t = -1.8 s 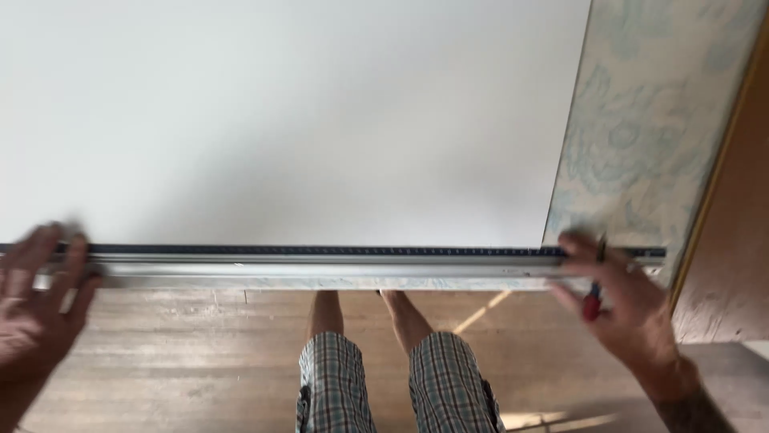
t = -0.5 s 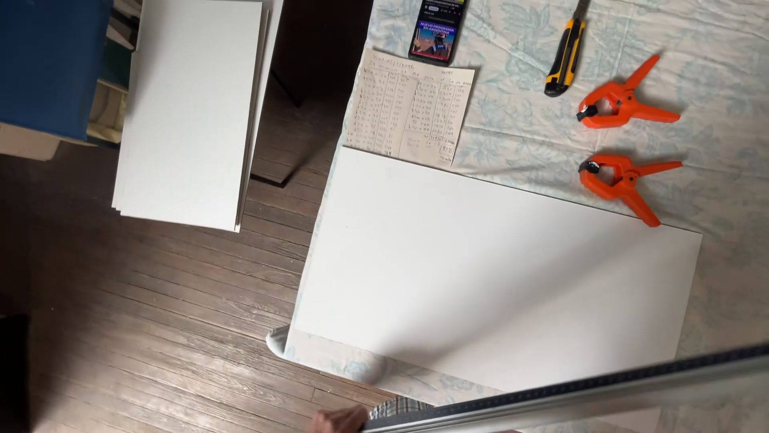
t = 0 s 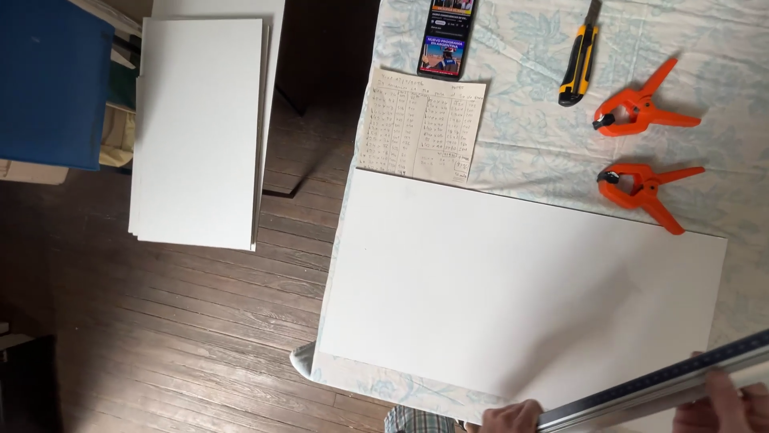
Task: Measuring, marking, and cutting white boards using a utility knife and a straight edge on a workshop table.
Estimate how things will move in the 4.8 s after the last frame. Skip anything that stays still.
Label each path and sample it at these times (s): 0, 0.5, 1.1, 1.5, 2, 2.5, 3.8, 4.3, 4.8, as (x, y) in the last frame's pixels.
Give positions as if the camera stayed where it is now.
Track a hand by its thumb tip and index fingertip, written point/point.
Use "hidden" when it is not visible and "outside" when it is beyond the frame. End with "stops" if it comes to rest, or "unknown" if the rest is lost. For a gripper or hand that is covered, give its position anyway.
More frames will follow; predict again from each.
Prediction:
white rectangular board: (517, 301) (517, 301) (515, 299) (540, 315) (721, 391) (764, 366) (721, 353) stops
long metal straight edge: (667, 382) (746, 399) (718, 323) outside outside outside outside outside outside
small red-handled marking tool: hidden hidden (722, 392) outside outside outside outside outside outside
right hand: (723, 364)/(721, 374) (711, 371)/(713, 368) (662, 367)/(688, 387) (749, 419)/(754, 414) outside outside outside outside outside

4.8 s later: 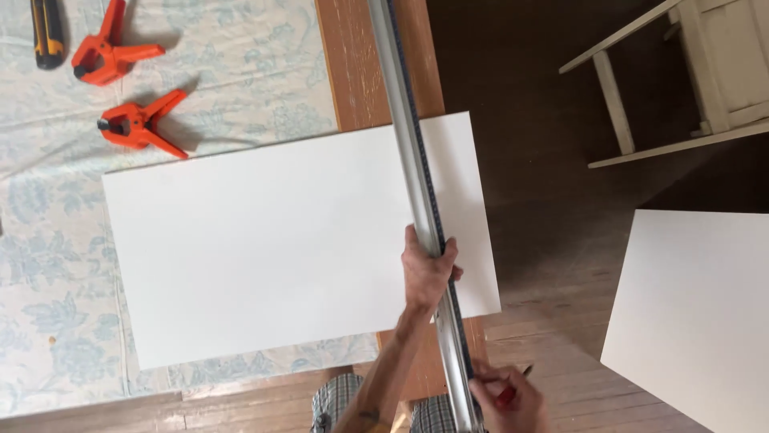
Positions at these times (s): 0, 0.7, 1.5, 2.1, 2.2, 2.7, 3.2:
long metal straight edge: (422, 198) (327, 180) (201, 155) (201, 155) (201, 155) (201, 155) (430, 197)
small red-handled marking tool: (511, 388) (298, 269) (62, 136) (3, 194) stops
orange spring clamp: (138, 125) (138, 125) (158, 126) (114, 161) (128, 163) (221, 90) (272, 120)
orange spring clamp: (108, 53) (108, 53) (108, 53) (106, 48) (93, 23) (549, 347) (497, 420)
left hand: (452, 238)/(432, 242) (266, 200)/(241, 180) (187, 138)/(169, 104) (169, 178)/(138, 141) (189, 185)/(154, 145) (275, 109)/(233, 64) (436, 318)/(439, 231)

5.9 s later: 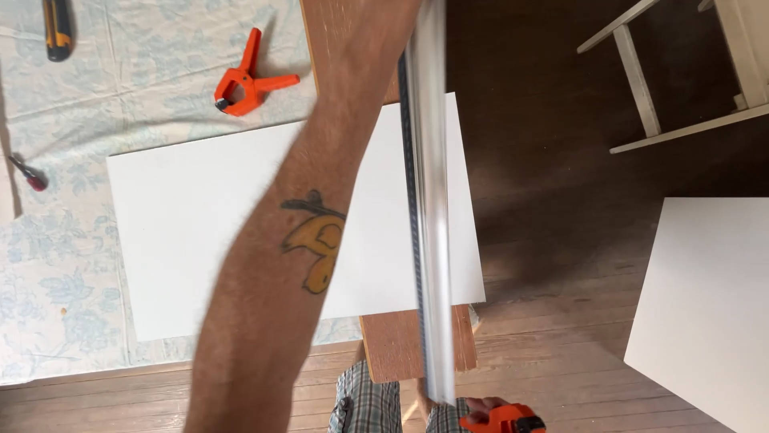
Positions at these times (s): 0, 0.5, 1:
long metal straight edge: (425, 162) (408, 173) (414, 167)
orange spring clamp: (505, 420) (482, 416) (464, 401)
right hand: (521, 422)/(489, 401) (456, 423)/(476, 394) (457, 402)/(469, 366)

